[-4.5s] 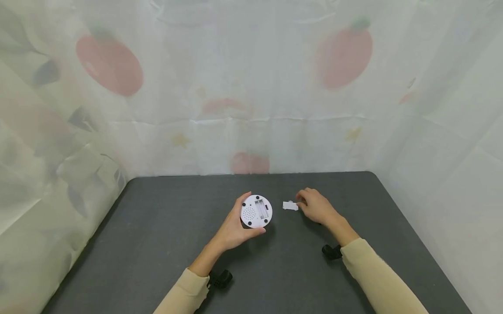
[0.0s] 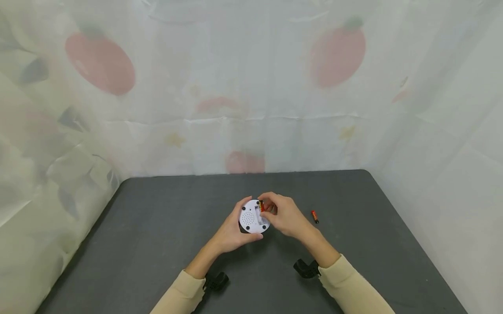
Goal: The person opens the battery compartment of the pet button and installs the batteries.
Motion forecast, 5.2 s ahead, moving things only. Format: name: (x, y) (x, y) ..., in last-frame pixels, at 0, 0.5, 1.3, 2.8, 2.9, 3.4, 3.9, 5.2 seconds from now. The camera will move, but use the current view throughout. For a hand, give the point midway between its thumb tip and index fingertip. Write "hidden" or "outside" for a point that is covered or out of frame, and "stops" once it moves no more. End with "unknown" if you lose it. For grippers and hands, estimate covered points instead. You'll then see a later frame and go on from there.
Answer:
red and black battery: (262, 207) (260, 212) (261, 215) (258, 217) stops
right hand: (254, 208) (252, 212) (255, 203) (267, 207) (270, 207) (289, 210) (304, 211) (302, 218)

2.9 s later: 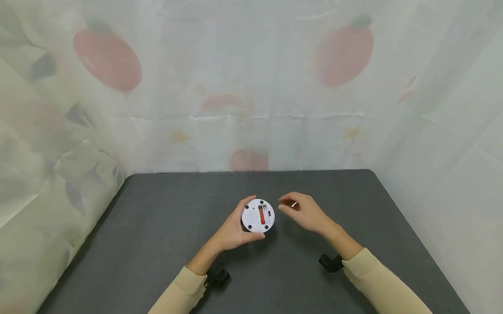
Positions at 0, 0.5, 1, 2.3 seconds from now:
right hand: (274, 206) (292, 208) (307, 210) (305, 217)

